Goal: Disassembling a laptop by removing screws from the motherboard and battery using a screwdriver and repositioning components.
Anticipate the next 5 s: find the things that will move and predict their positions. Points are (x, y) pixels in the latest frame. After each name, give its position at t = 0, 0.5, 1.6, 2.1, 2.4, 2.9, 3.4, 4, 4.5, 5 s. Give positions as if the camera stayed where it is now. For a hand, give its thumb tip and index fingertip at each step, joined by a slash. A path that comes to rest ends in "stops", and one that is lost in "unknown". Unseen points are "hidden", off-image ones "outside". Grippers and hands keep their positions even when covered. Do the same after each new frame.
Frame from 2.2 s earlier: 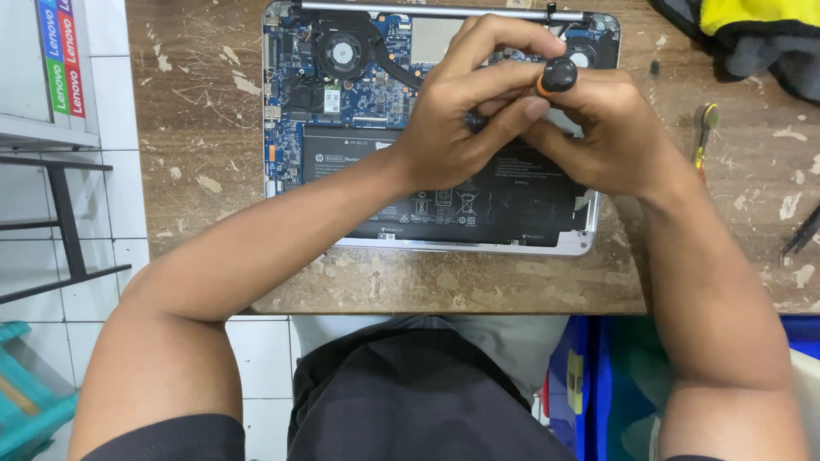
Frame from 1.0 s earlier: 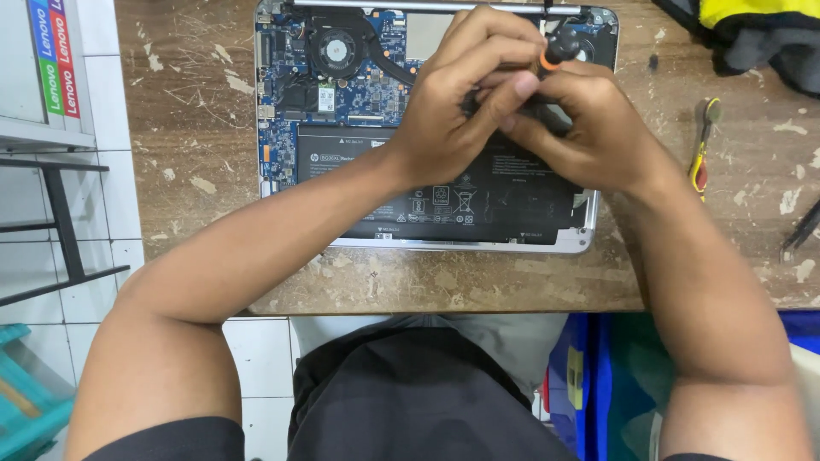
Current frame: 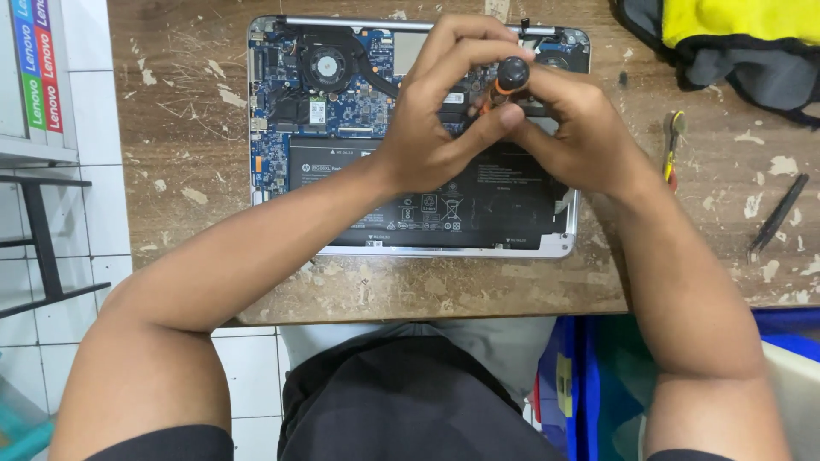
orange and black screwdriver: (501, 88) (508, 95) (507, 96) (517, 86) (509, 98) (509, 111) (526, 97) (502, 100) (519, 88) (513, 77)
left hand: (514, 104)/(523, 63) (521, 118)/(498, 95) (519, 112)/(493, 108) (514, 104)/(523, 87) (519, 120)/(514, 87) (522, 126)/(499, 114) (519, 108)/(520, 90) (522, 121)/(507, 107) (515, 107)/(522, 79) (506, 98)/(522, 41)
right hand: (495, 116)/(488, 100) (490, 116)/(493, 108) (480, 123)/(495, 109) (493, 121)/(483, 103) (491, 118)/(493, 107) (476, 126)/(490, 113) (485, 118)/(482, 104) (477, 128)/(483, 107) (482, 135)/(477, 107) (494, 122)/(478, 105)

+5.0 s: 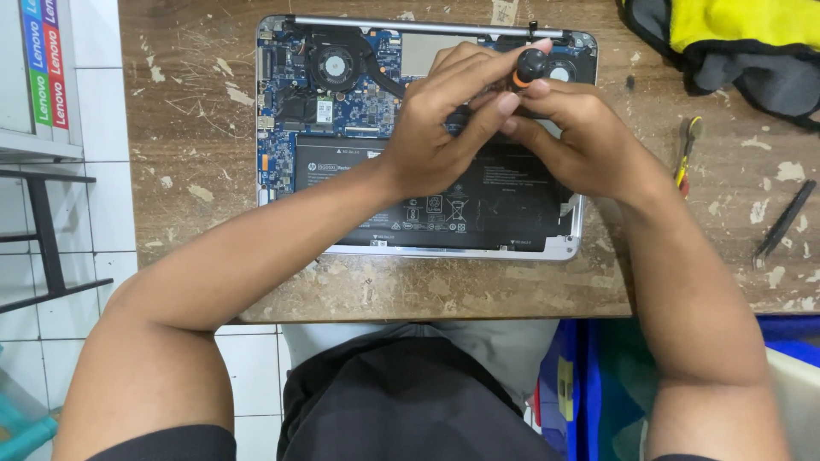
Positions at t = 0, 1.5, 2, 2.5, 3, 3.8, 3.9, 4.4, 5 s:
orange and black screwdriver: (521, 78) (522, 113) (524, 112) (512, 106) (523, 108) (519, 95) (520, 91) (511, 88) (508, 78)
left hand: (514, 99)/(532, 42) (534, 137)/(514, 106) (536, 126)/(528, 92) (526, 128)/(538, 74) (534, 131)/(521, 103) (524, 112)/(528, 73) (517, 111)/(547, 70) (522, 114)/(543, 68) (511, 94)/(544, 61)
right hand: (501, 123)/(485, 106) (485, 127)/(499, 120) (500, 134)/(500, 109) (512, 124)/(499, 113) (487, 119)/(498, 117) (505, 115)/(497, 104) (505, 121)/(493, 103) (503, 123)/(494, 110) (494, 125)/(479, 103)

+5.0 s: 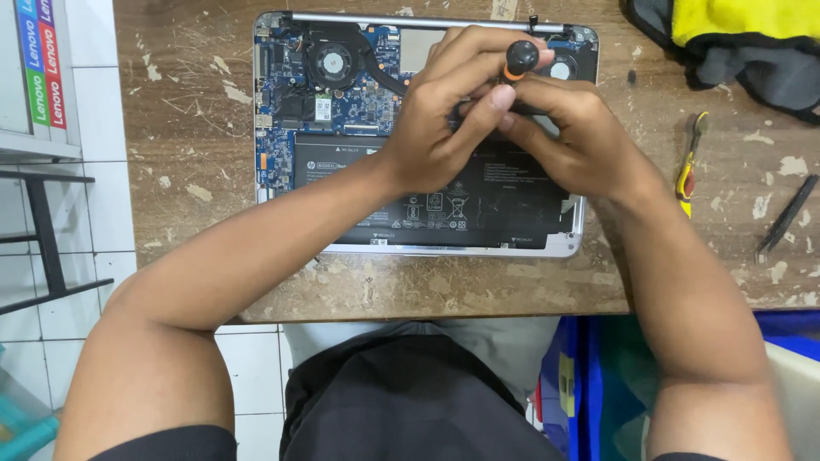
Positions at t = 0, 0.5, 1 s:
left hand: (513, 89)/(546, 56) (522, 96)/(548, 70) (521, 98)/(546, 76)
right hand: (495, 121)/(480, 99) (496, 124)/(505, 115) (496, 125)/(488, 106)

